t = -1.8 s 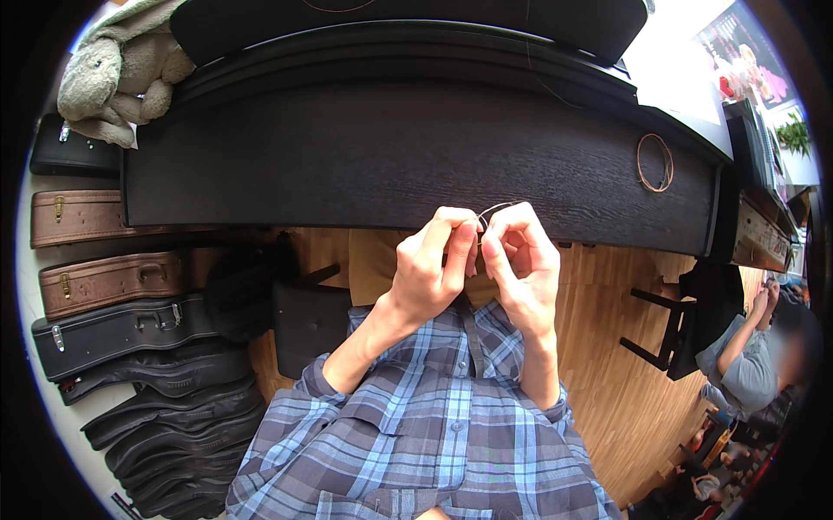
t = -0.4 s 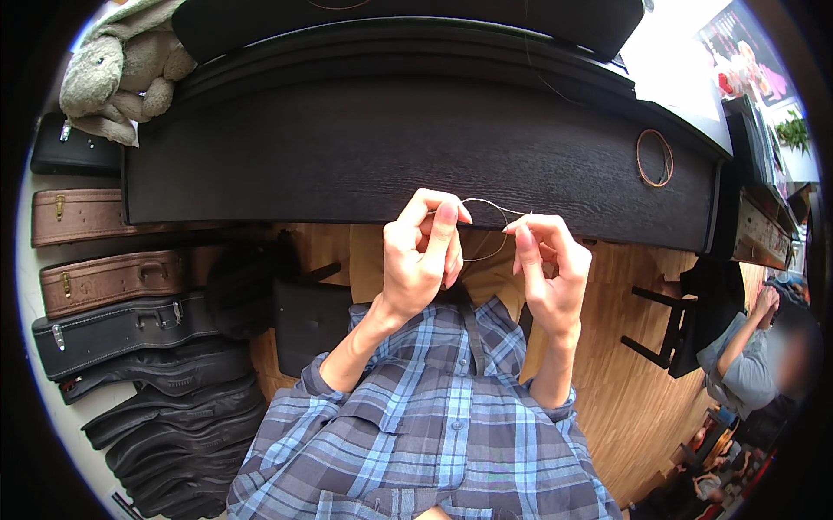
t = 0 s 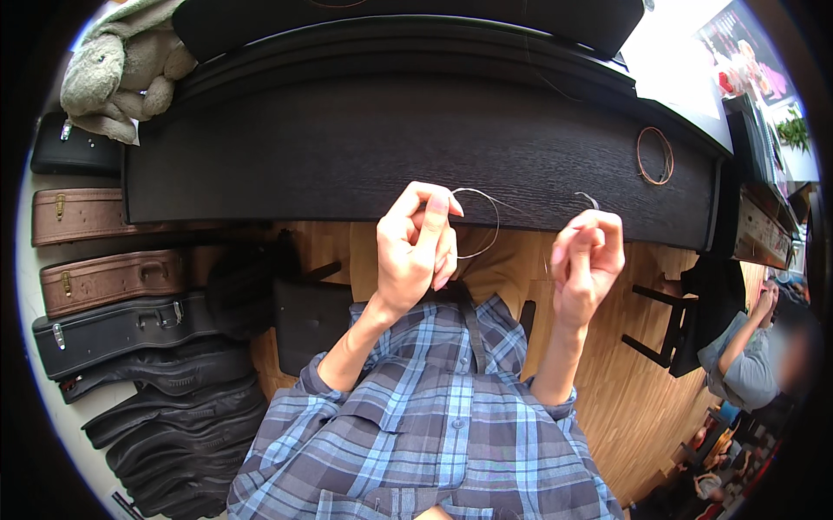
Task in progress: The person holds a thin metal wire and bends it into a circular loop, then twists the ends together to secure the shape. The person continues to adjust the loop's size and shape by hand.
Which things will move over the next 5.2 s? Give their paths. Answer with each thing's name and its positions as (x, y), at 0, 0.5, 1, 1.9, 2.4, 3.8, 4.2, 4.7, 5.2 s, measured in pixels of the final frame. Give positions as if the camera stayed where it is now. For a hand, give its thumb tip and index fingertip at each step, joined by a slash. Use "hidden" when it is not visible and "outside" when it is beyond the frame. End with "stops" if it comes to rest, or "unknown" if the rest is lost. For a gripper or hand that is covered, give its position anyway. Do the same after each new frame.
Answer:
thin silver metal wire: (476, 221) (472, 229) (486, 233) (487, 220) (455, 203) (473, 222) (527, 253) (535, 266) (527, 273)
left hand: (440, 197)/(454, 216) (422, 202)/(444, 222) (449, 206)/(465, 224) (454, 196)/(464, 213) (419, 178)/(436, 196) (439, 198)/(452, 215) (429, 203)/(463, 205) (494, 255)/(497, 259) (498, 254)/(496, 240)
right hand: (585, 224)/(574, 223) (580, 208)/(569, 196) (492, 241)/(486, 224) (480, 265)/(472, 253) (568, 254)/(553, 245) (512, 247)/(513, 217) (507, 227)/(510, 223) (513, 229)/(516, 223) (511, 245)/(521, 237)

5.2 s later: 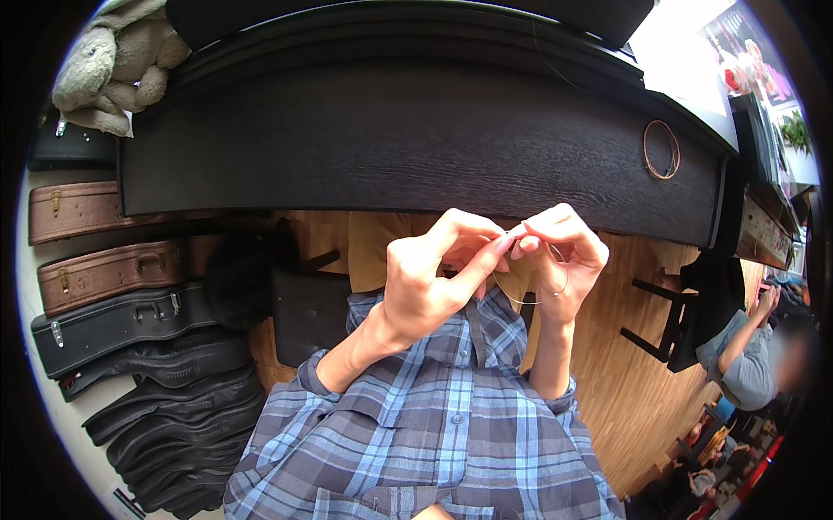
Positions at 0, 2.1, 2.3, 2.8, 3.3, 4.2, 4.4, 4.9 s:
thin silver metal wire: (531, 266) (495, 235) (497, 237) (488, 236) (480, 241) (490, 248) (493, 253) (493, 265)
left hand: (501, 246)/(499, 231) (463, 221)/(477, 214) (464, 232)/(471, 230) (473, 232)/(470, 219) (465, 222)/(459, 220) (467, 233)/(471, 225) (468, 236)/(468, 227) (475, 243)/(474, 231)
right hand: (514, 237)/(525, 228) (520, 217)/(510, 201) (519, 215)/(510, 201) (507, 221)/(497, 208) (516, 238)/(522, 203) (466, 248)/(467, 212) (469, 253)/(476, 207) (469, 255)/(481, 217)

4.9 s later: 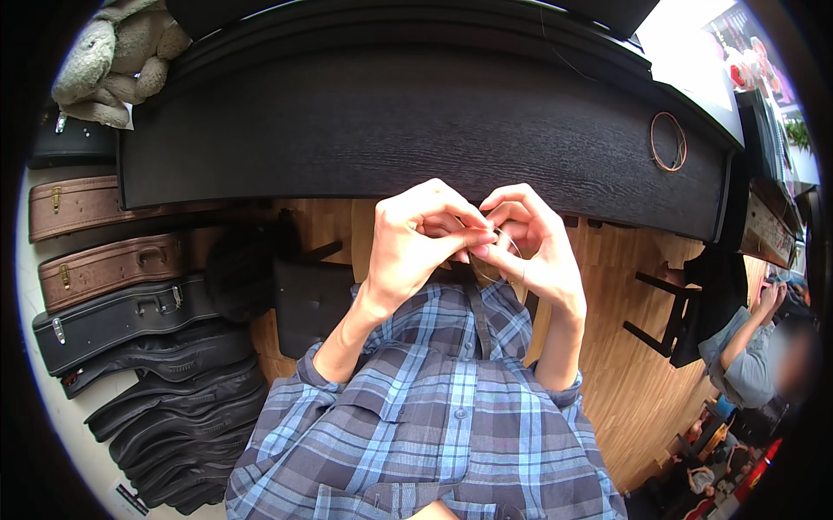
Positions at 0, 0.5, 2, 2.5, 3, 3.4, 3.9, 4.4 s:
thin silver metal wire: (500, 255) (495, 248) (508, 212) (498, 250) (503, 237) (507, 233) (503, 232) (506, 244)
left hand: (482, 232)/(481, 220) (485, 227)/(480, 208) (480, 221)/(494, 211) (491, 228)/(504, 217) (509, 253)/(504, 233) (500, 243)/(501, 238) (486, 237)/(483, 236) (484, 234)/(483, 241)
right hand: (476, 244)/(487, 205) (477, 233)/(489, 202) (544, 179)/(515, 181) (548, 181)/(532, 172) (568, 189)/(553, 178) (555, 192)/(540, 181) (560, 197)/(545, 185) (513, 204)/(510, 187)

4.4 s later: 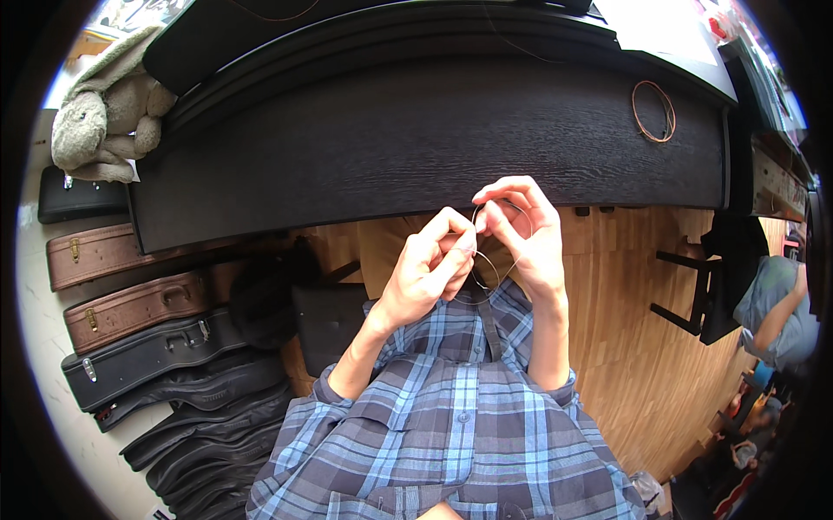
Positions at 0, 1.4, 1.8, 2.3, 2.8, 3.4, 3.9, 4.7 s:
thin silver metal wire: (492, 247) (471, 222) (463, 147) (481, 125) (455, 121) (442, 119) (474, 158) (447, 169)
left hand: (469, 240)/(470, 247) (441, 197)/(451, 190) (438, 124)/(449, 124) (449, 141)/(429, 106) (438, 146)/(443, 164) (418, 139)/(436, 152) (444, 148)/(457, 149) (433, 134)/(447, 140)
right hand: (493, 207)/(489, 189) (577, 163)/(570, 156) (547, 127)/(541, 129) (497, 138)/(499, 140) (508, 137)/(504, 137) (606, 164)/(592, 166) (500, 189)/(503, 194) (532, 183)/(530, 198)

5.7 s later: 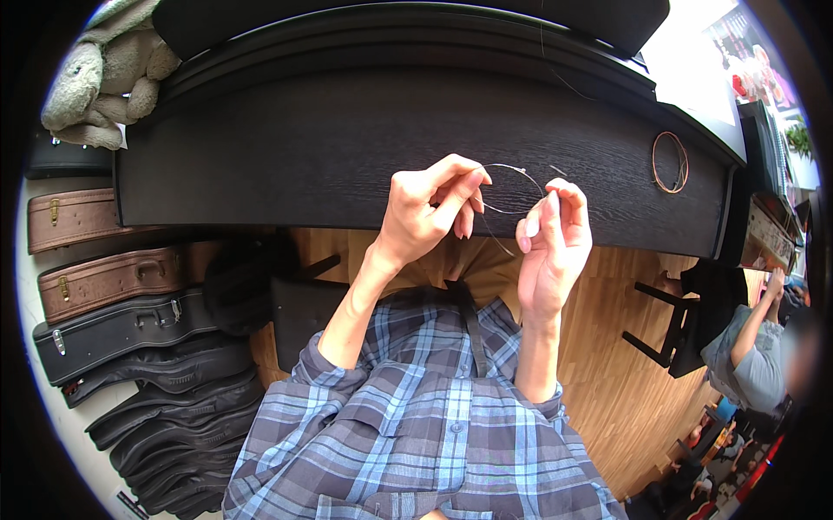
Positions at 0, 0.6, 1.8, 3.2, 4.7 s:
thin silver metal wire: (510, 190) (493, 164) (489, 199) (494, 208) (487, 196)
left hand: (478, 177)/(485, 183) (461, 155)/(471, 171) (477, 162)/(481, 152) (476, 183)/(487, 176) (468, 162)/(476, 161)
right hand: (546, 202)/(554, 186) (629, 194)/(636, 180) (489, 216)/(511, 199) (500, 222)/(479, 229) (645, 231)/(631, 226)

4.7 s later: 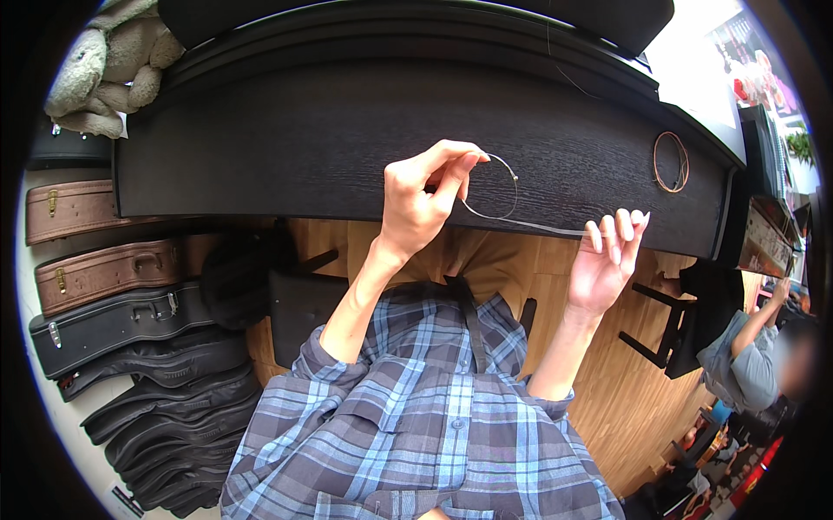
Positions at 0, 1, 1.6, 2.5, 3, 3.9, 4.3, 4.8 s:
thin silver metal wire: (491, 190) (495, 206) (502, 212) (510, 226) (509, 225) (491, 242) (486, 237) (517, 220)
left hand: (473, 156)/(481, 155) (493, 189)/(502, 175) (503, 214)/(509, 192) (502, 206)/(507, 192) (500, 210)/(509, 197) (497, 221)/(505, 211) (504, 206)/(507, 187) (496, 203)/(504, 197)
right hand: (646, 229)/(633, 223) (515, 218)/(523, 214) (518, 203)/(525, 206) (546, 205)/(536, 196) (531, 201)/(526, 203) (512, 222)/(506, 219) (583, 210)/(567, 204) (626, 212)/(614, 205)

